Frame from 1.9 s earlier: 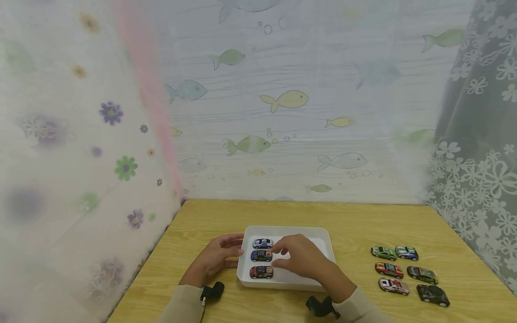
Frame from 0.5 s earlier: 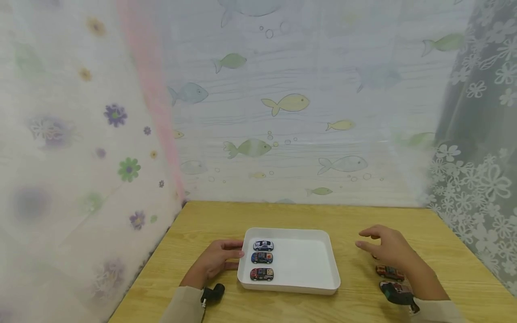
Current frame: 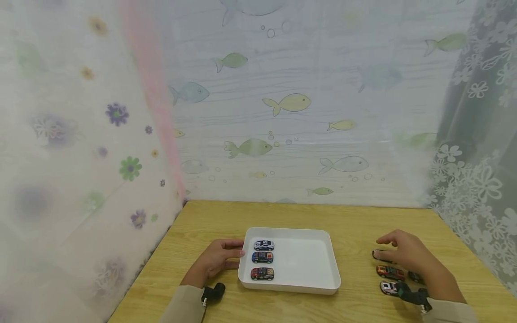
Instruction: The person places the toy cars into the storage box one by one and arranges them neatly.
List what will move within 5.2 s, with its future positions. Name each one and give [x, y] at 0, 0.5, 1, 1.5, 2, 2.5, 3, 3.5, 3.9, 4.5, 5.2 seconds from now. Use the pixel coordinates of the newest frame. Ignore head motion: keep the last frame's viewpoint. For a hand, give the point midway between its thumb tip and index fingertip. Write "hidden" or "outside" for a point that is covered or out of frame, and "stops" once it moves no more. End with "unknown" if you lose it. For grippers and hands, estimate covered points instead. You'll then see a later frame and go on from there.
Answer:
green toy car: [384, 255] [384, 255] [385, 255] [383, 255] [377, 254] [370, 252] [363, 250] [351, 242] [337, 235] [321, 233] [307, 236]
right hand: [372, 248] [376, 253] [379, 253] [380, 254] [374, 252] [367, 251] [361, 250] [348, 242] [334, 235] [320, 233] [305, 235]

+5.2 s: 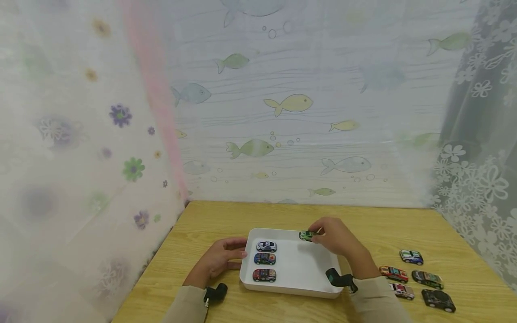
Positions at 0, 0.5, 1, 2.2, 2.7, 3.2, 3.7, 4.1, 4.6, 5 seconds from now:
green toy car: [309, 237] [302, 242] [298, 245] [295, 249] stops
right hand: [308, 236] [301, 242] [297, 246] [296, 248] [296, 248] [296, 247] [295, 245] [305, 243] [321, 242] [338, 245]

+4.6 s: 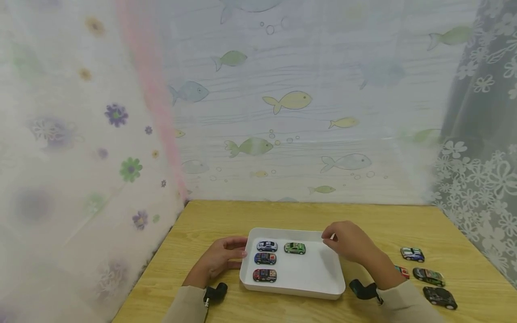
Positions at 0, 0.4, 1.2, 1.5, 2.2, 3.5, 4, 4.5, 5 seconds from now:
red and orange toy car: [397, 271] [397, 271] [397, 271] [397, 271] [394, 272] [363, 266] [361, 258] [349, 247] [331, 240]
right hand: [321, 241] [339, 244] [376, 252] [386, 258] [389, 269] [359, 265] [357, 261] [346, 250] [328, 241]

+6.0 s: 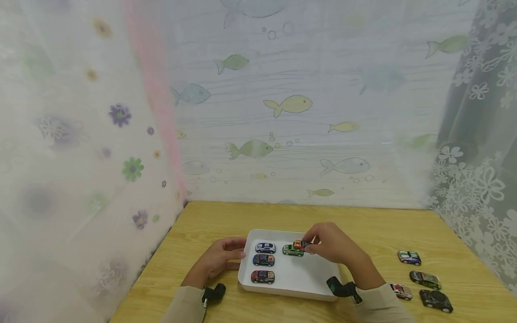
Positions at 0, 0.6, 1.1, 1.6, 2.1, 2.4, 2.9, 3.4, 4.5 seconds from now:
red and orange toy car: [304, 245] [296, 254] [293, 259] [293, 263] stops
right hand: [302, 246] [293, 253] [290, 259] [291, 263] [291, 264] [291, 264] [291, 263] [294, 259] [336, 258]

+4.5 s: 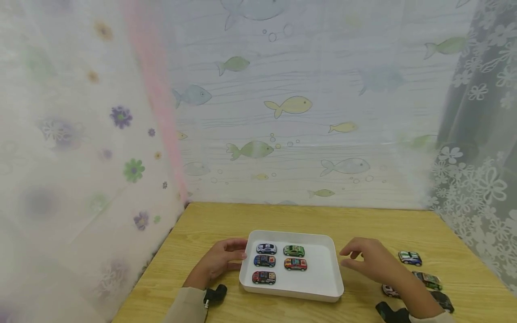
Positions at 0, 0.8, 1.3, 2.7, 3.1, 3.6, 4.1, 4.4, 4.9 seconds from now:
white and red toy car: [393, 291] [393, 291] [397, 290] [377, 275] [366, 268] [350, 259] [335, 256] [326, 254] [315, 255]
right hand: [338, 259] [385, 280] [389, 290] [372, 278] [361, 271] [346, 260] [331, 256] [323, 256] [311, 256]

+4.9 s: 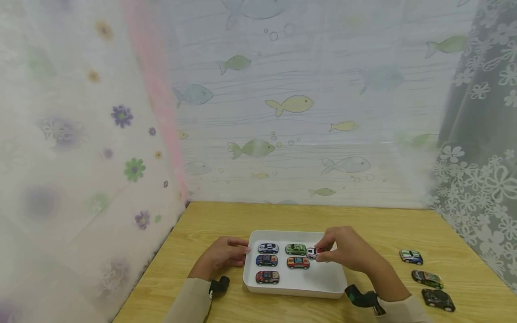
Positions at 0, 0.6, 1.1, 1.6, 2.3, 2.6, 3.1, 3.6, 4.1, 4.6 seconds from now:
white and red toy car: [316, 254] [301, 258] [297, 267] [297, 274] [297, 277] stops
right hand: [312, 255] [297, 260] [294, 268] [292, 274] [291, 278] [292, 278] [292, 279] [294, 272] [316, 257] [349, 244]

